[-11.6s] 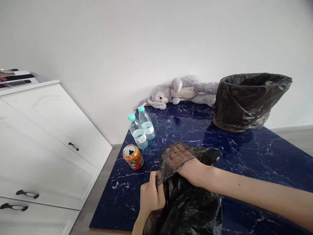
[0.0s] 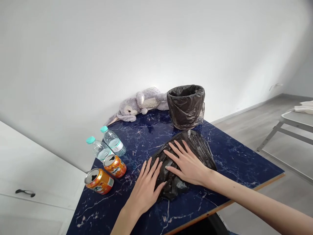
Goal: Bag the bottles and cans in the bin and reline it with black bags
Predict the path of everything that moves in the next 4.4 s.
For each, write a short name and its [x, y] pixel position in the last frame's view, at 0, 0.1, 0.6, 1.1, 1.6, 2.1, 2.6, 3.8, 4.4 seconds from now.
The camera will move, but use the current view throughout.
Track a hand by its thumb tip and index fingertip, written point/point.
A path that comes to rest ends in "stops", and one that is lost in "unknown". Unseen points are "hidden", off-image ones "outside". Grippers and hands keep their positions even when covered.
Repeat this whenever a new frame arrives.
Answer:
loose black plastic bag: [180, 164] [179, 166] [175, 168] [178, 174] [176, 180] [176, 186] [176, 185] [189, 179] [197, 170]
left hand: [164, 182]/[164, 162] [162, 183]/[162, 163] [155, 185]/[156, 165] [153, 195]/[156, 174] [159, 214]/[162, 189] unknown
right hand: [168, 168]/[164, 151] [170, 168]/[167, 151] [179, 164]/[174, 150] [183, 170]/[177, 154] [186, 177]/[180, 158] [186, 177]/[177, 160] [183, 185]/[173, 166] [191, 160]/[185, 148] [178, 175]/[176, 158]

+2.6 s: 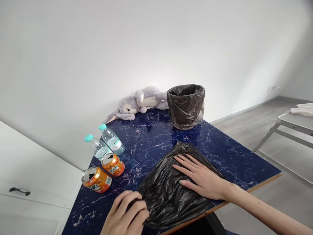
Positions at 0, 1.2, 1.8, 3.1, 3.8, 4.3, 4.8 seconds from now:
loose black plastic bag: [175, 185] [188, 178] [197, 170] [223, 148] [224, 147] [222, 149] [222, 149]
right hand: [182, 184]/[172, 165] [190, 159]/[185, 148] [176, 174]/[175, 158] [204, 150]/[202, 138] [204, 149]/[203, 137] [209, 130]/[209, 122] [183, 104]/[188, 91]

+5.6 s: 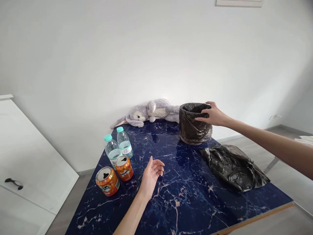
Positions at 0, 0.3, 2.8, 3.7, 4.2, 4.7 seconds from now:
small bin with black liner: [195, 123] hidden [178, 169] [190, 168] stops
clear bottle with teal cap: [113, 150] [113, 150] [113, 150] [115, 146] [135, 147] [184, 148]
left hand: [153, 157]/[161, 164] [150, 156]/[157, 160] [149, 200]/[155, 203] [129, 127]/[126, 122] unknown

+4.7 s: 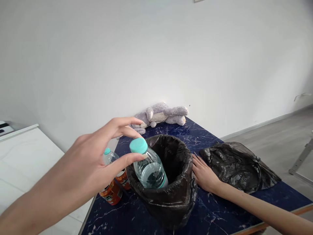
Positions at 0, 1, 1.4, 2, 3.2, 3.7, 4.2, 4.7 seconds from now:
clear bottle with teal cap: [149, 166] [154, 169] [154, 171] [153, 185] stops
clear bottle with teal cap: [112, 159] [112, 159] [112, 159] [112, 159] [150, 152] [166, 169] [174, 176] [174, 176]
left hand: [145, 152]/[136, 126] [152, 156]/[154, 141] [149, 164]/[156, 149] [115, 147]/[115, 143] [135, 151]/[128, 127] [171, 169]/[172, 154] [127, 142]/[128, 141] [124, 172]/[121, 163]

